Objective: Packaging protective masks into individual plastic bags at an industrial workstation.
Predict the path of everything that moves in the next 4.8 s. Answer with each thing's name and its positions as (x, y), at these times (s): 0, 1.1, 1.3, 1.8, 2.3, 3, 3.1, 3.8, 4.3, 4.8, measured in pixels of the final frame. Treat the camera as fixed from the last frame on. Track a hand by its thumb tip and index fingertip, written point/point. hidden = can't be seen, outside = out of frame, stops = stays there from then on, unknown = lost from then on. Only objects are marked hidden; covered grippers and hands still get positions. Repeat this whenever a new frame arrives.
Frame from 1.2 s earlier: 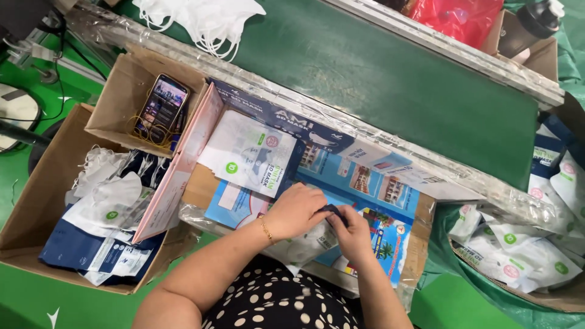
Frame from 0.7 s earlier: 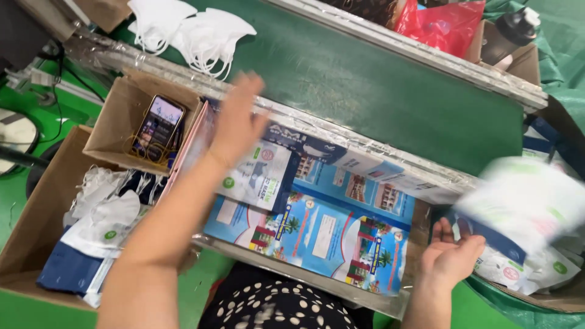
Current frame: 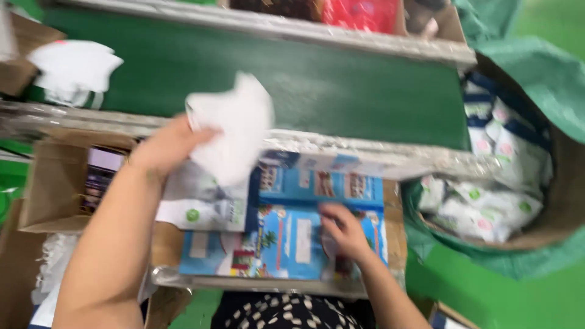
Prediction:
stack of white masks: (233, 128) (312, 220) (307, 225) (305, 229) (303, 224) (299, 212) (301, 212) hidden hidden hidden
white and navy mask bag: (210, 199) (210, 199) (210, 199) (210, 199) (218, 198) (259, 218) (261, 224) (281, 245) (289, 253) (521, 158)
white and navy mask bag: hidden hidden hidden hidden hidden (241, 200) (241, 200) (241, 200) (241, 200) (213, 185)
left hand: (217, 134)/(225, 127) (296, 230)/(304, 200) (291, 232)/(298, 204) (268, 212)/(268, 197) (258, 209)/(255, 204) (287, 222)/(280, 225) (282, 217)/(277, 214) (278, 208)/(273, 210) (290, 226)/(282, 218) (226, 201)/(212, 175)
right hand: (326, 222)/(325, 208) (309, 229)/(308, 216) (302, 237)/(315, 204) (313, 240)/(309, 227) (313, 233)/(312, 229) (294, 225)/(293, 219) (293, 235)/(289, 227) (297, 240)/(298, 225) (317, 230)/(320, 232) (439, 214)/(428, 206)

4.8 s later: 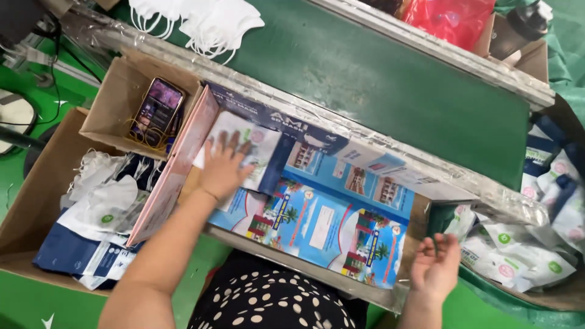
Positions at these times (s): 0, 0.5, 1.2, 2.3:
stack of white masks: (222, 22) (222, 22) (223, 15) (325, 204)
white and navy mask bag: (251, 154) (244, 157) (240, 151) (240, 151)
left hand: (256, 173)/(251, 145) (236, 192)/(241, 168) (229, 47)/(209, 13) (306, 214)/(324, 183)
right hand: (462, 249)/(453, 238) (352, 207)/(348, 202) (344, 204)/(344, 200) (312, 218)/(327, 198)

